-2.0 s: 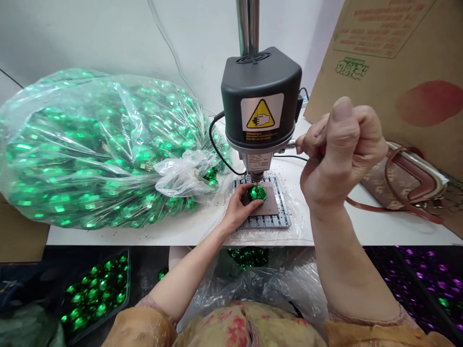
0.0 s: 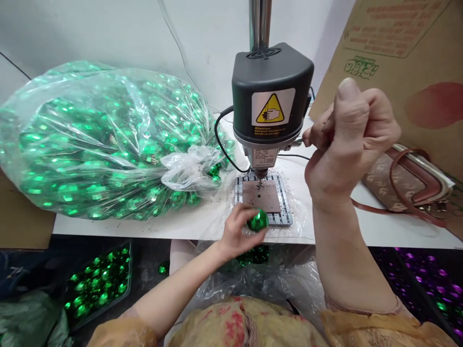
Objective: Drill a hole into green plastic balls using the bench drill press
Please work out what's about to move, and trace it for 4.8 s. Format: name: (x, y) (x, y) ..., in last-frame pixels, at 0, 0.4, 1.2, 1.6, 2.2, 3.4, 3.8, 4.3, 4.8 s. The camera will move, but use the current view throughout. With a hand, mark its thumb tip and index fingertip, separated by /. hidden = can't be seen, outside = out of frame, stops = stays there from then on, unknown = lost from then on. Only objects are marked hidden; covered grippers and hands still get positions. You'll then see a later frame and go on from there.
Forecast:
shiny green plastic ball: (216, 172) (216, 172) (218, 176) (221, 177) (248, 187) (265, 189) stops
left hand: (266, 228)/(261, 213) (238, 231)/(245, 222) (222, 181)/(222, 175) (224, 185)/(225, 174) (248, 190)/(244, 176) (268, 196)/(258, 182) stops
right hand: (351, 81)/(342, 128) (353, 88)/(335, 131) (354, 93)/(335, 134) (354, 96)/(334, 136) (352, 99)/(334, 139) (356, 100)/(335, 141) (350, 126)/(331, 167) (335, 149)/(331, 177) (329, 159)/(329, 184)

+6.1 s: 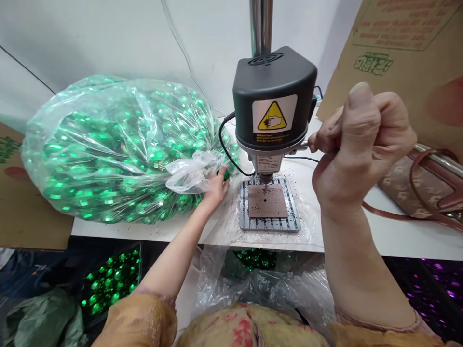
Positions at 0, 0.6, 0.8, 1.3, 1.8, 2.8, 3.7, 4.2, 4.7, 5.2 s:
shiny green plastic ball: (224, 173) (257, 189) (262, 191) (268, 196) (269, 195) (268, 196) hidden hidden hidden hidden
shiny green plastic ball: hidden hidden hidden hidden hidden hidden hidden hidden (232, 187) (254, 190)
left hand: (232, 179)/(230, 168) (259, 193)/(250, 181) (264, 196)/(256, 182) (273, 201)/(262, 186) (274, 202)/(263, 187) (273, 202)/(264, 187) (242, 234)/(253, 228) (234, 165)/(235, 158) (238, 191)/(228, 177) (254, 190)/(248, 183)
right hand: (365, 91)/(341, 136) (365, 95)/(339, 138) (366, 98)/(339, 139) (364, 100)/(343, 141) (360, 127)/(344, 169) (331, 173)/(329, 194) (365, 94)/(344, 137) (356, 99)/(340, 144) (360, 103)/(344, 143) (359, 105)/(342, 145)

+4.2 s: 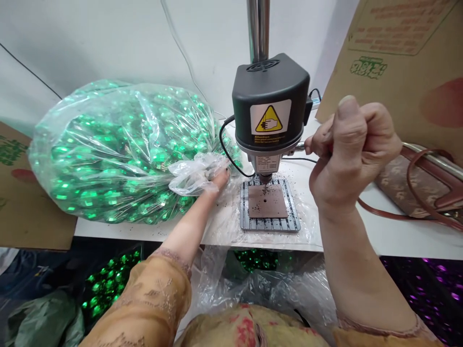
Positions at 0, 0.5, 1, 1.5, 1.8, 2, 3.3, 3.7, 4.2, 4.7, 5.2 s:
shiny green plastic ball: hidden (232, 188) (254, 191) (262, 192) (265, 195) (265, 196) (266, 196) (260, 214) hidden hidden hidden
left hand: (234, 167)/(235, 160) (238, 192)/(228, 178) (254, 191)/(248, 184) (263, 193)/(257, 184) (269, 201)/(263, 188) (270, 203)/(264, 187) (270, 203)/(263, 188) (267, 222)/(261, 208) (229, 199)/(237, 192) (245, 169)/(244, 161) (239, 189)/(241, 184)
right hand: (345, 103)/(333, 145) (348, 107)/(337, 144) (347, 109)/(335, 146) (351, 108)/(335, 144) (349, 110)/(337, 145) (348, 119)/(336, 155) (321, 174)/(327, 196) (346, 95)/(333, 139) (350, 101)/(335, 140) (350, 105)/(332, 146) (351, 106)/(335, 144)

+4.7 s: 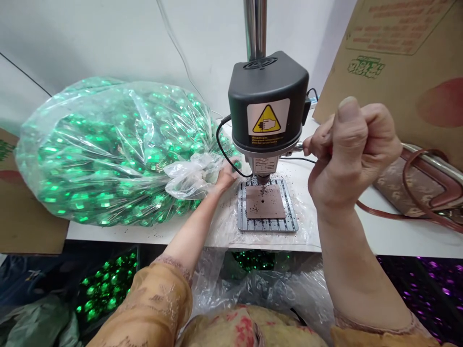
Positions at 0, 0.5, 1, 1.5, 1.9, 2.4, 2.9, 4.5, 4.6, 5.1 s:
shiny green plastic ball: hidden (239, 196) (254, 196) (262, 196) (263, 195) (263, 195) (264, 196) hidden hidden hidden
shiny green plastic ball: hidden hidden hidden hidden hidden hidden hidden (222, 173) (229, 180) (254, 197)
left hand: (243, 169)/(241, 161) (237, 190)/(238, 185) (257, 198)/(250, 188) (268, 201)/(260, 187) (269, 202)/(261, 188) (269, 202)/(262, 188) (269, 202)/(262, 188) (230, 177)/(229, 168) (232, 182)/(231, 171) (253, 195)/(252, 187)
right hand: (351, 105)/(331, 147) (352, 106)/(334, 145) (351, 109)/(335, 145) (349, 111)/(337, 147) (352, 117)/(336, 155) (341, 151)/(335, 180) (327, 164)/(331, 191) (348, 106)/(333, 146) (349, 108)/(335, 146) (352, 107)/(332, 143)

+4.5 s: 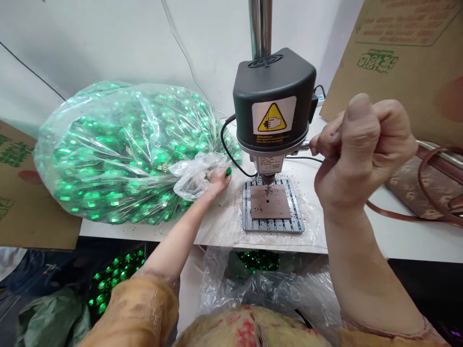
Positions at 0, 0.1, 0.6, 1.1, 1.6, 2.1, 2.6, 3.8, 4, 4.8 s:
shiny green plastic ball: (226, 173) (233, 179) (258, 197) (267, 195) (268, 196) (269, 195) (268, 195) hidden hidden hidden
shiny green plastic ball: hidden hidden (225, 174) (225, 174) (225, 174) (225, 174) (225, 174) (224, 175) (229, 178) (258, 199)
left hand: (234, 176)/(233, 167) (237, 181)/(236, 170) (257, 194)/(257, 186) (273, 200)/(266, 187) (274, 201)/(267, 187) (274, 201)/(267, 187) (274, 201)/(267, 187) (230, 178)/(234, 173) (235, 169)/(233, 167) (264, 205)/(254, 189)
right hand: (358, 102)/(342, 144) (359, 104)/(344, 144) (363, 103)/(341, 141) (361, 104)/(343, 143) (357, 133)/(344, 170) (343, 154)/(342, 185) (339, 167)/(336, 189) (361, 95)/(346, 139) (359, 96)/(344, 138) (361, 102)/(343, 140)

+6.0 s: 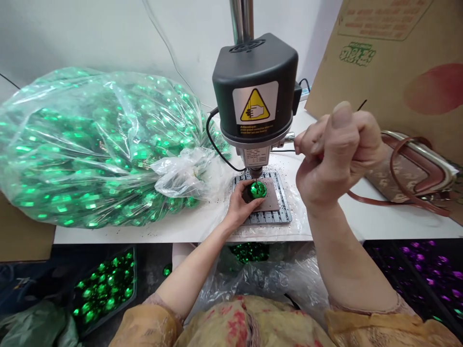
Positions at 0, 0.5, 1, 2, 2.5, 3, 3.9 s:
shiny green plastic ball: (258, 190) (257, 190) (258, 190) (254, 227) hidden hidden hidden
shiny green plastic ball: hidden hidden hidden hidden hidden (216, 170) (249, 190)
left hand: (266, 197)/(255, 182) (266, 197)/(254, 182) (265, 197)/(255, 182) (262, 235)/(259, 217) (222, 170)/(222, 166) (225, 172)/(221, 162) (255, 197)/(248, 178)
right hand: (344, 110)/(329, 151) (329, 138)/(326, 173) (314, 157)/(321, 183) (332, 63)/(329, 119) (336, 64)/(327, 118) (336, 69)/(327, 118) (339, 64)/(331, 117)

